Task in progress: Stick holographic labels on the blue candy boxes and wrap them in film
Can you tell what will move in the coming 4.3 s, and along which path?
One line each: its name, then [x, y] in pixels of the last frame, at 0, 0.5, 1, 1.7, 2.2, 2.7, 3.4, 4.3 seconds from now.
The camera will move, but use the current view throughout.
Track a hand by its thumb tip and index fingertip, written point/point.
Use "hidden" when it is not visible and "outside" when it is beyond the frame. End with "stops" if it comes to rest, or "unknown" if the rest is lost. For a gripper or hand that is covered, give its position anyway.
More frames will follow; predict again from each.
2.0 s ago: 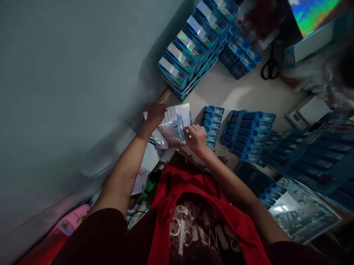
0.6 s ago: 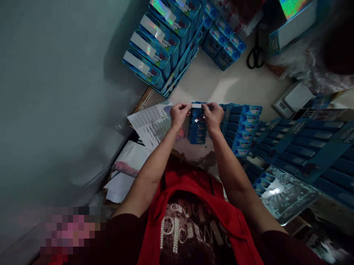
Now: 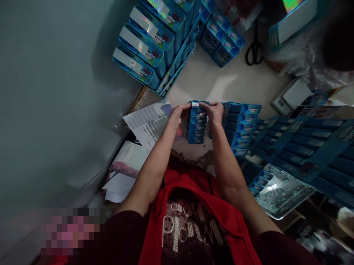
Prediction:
holographic label sheet: [151, 124] [151, 124] [151, 124] [151, 124] [151, 124] [151, 124] [155, 134] [159, 133]
holographic label strip: [200, 116] [200, 115] [197, 119] [193, 112] stops
left hand: [191, 104]/[190, 106] [190, 105]/[184, 109] [196, 116]/[192, 116] [191, 110]/[186, 113] [192, 110]/[188, 112] [184, 111]/[181, 111] [154, 115]/[155, 115] [155, 116]/[155, 116]
right hand: [200, 101]/[210, 104] [202, 102]/[209, 103] [202, 107]/[208, 110] [199, 109]/[207, 109] [199, 109]/[209, 109] [203, 112]/[208, 111] [165, 117]/[160, 112] [167, 129]/[168, 130]

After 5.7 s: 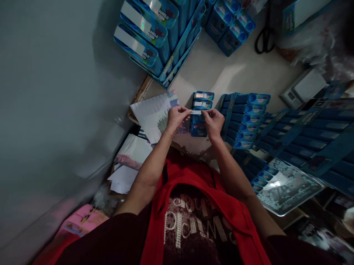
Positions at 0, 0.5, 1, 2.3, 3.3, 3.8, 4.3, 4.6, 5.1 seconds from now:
holographic label sheet: [157, 115] [157, 115] [157, 115] [157, 115] [162, 120] [162, 125] [162, 131] stops
holographic label strip: [201, 125] [201, 124] [200, 125] [195, 120] stops
left hand: [193, 109]/[189, 112] [196, 109]/[191, 112] [193, 119]/[190, 117] [193, 117]/[189, 121] [168, 103]/[163, 98] [169, 103]/[168, 103] [165, 106]/[166, 109] [166, 108]/[167, 112] [167, 110]/[167, 113]
right hand: [203, 110]/[203, 113] [201, 109]/[212, 113] [208, 108]/[214, 117] [201, 117]/[210, 116] [202, 117]/[203, 113] [175, 106]/[170, 96] [175, 115]/[170, 108] [175, 115]/[172, 111] [176, 118]/[171, 113]

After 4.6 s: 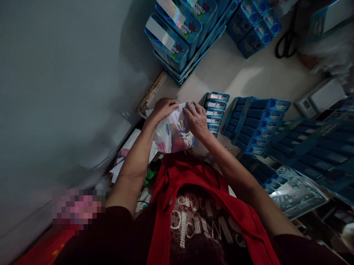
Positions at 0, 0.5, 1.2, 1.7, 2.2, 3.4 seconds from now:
holographic label sheet: [173, 130] [174, 130] [172, 121] [168, 121] stops
holographic label strip: hidden hidden [190, 125] [199, 130] [206, 133] [208, 128]
holographic label strip: hidden hidden [191, 135] [203, 143] [210, 148] [214, 139]
left hand: [179, 107]/[179, 110] [179, 108]/[178, 111] [182, 101]/[178, 98] [199, 121]/[195, 123] [202, 129]/[199, 130] [199, 125]/[196, 125]
right hand: [187, 114]/[183, 109] [187, 118]/[182, 112] [191, 124]/[193, 124] [201, 132]/[204, 133] [212, 131]/[213, 135] [215, 125]/[221, 128]

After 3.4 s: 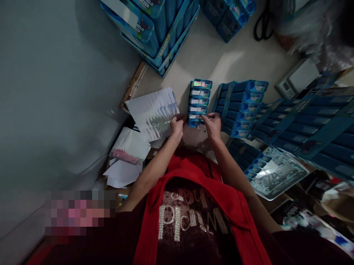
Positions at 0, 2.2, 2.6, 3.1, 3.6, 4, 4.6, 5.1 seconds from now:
holographic label sheet: [154, 113] [154, 113] [154, 113] [158, 114] [155, 114] [156, 118] [166, 127] [177, 127]
bundle of small blue candy boxes: [199, 103] [199, 104] [199, 87] [193, 44] stops
holographic label strip: [199, 84] [199, 83] [201, 64] [202, 14] stops
holographic label strip: [197, 93] [198, 92] [199, 74] [197, 27] stops
holographic label strip: [196, 102] [196, 101] [197, 84] [192, 38] stops
holographic label strip: [195, 110] [195, 109] [196, 93] [187, 49] stops
holographic label strip: [194, 116] [195, 116] [194, 101] [182, 59] stops
holographic label strip: [201, 127] [194, 123] [193, 108] [177, 69] stops
left hand: [186, 115]/[183, 116] [185, 115]/[189, 120] [181, 96]/[186, 103] [160, 96]/[151, 89] [137, 118]/[130, 117] [139, 122]/[135, 126] [151, 125]/[148, 117] [163, 129]/[159, 118]
right hand: [201, 113]/[207, 115] [198, 125]/[198, 119] [199, 102]/[202, 100] [189, 63]/[187, 63] [178, 110]/[178, 111] [176, 112]/[178, 108] [182, 122]/[183, 116] [194, 127]/[196, 117]

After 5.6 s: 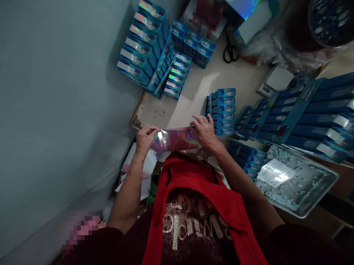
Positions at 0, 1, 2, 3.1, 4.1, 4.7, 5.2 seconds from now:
holographic label sheet: [175, 138] [181, 147] [178, 134] [176, 123] [169, 122] stops
holographic label strip: hidden hidden hidden [187, 128] [221, 94] [219, 94] [223, 92]
holographic label strip: hidden hidden hidden hidden [228, 106] [229, 103] [234, 97]
left hand: [159, 130]/[159, 131] [161, 132]/[156, 132] [159, 128]/[157, 129] [165, 113]/[161, 112] [217, 92]/[211, 95] [215, 92]/[207, 93] [233, 96]/[224, 102]
right hand: [189, 127]/[188, 125] [193, 131]/[197, 133] [161, 129]/[158, 125] [189, 129]/[193, 132] [229, 92]/[229, 95] [225, 95]/[232, 95] [226, 81]/[230, 86]

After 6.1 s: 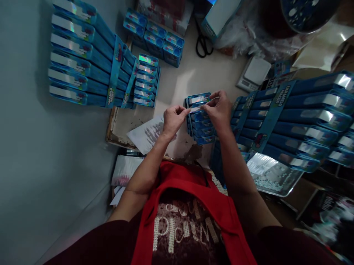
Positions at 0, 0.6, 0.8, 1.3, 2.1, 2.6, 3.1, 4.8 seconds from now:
holographic label sheet: [148, 134] [148, 134] [148, 134] [148, 134] [153, 133] [156, 135] [152, 137] [150, 134]
left hand: [192, 108]/[187, 113] [193, 108]/[188, 113] [193, 108]/[188, 113] [191, 108]/[187, 113] [140, 131]/[133, 125] [137, 136]/[140, 137] [134, 135]/[134, 133] [194, 116]/[188, 119]

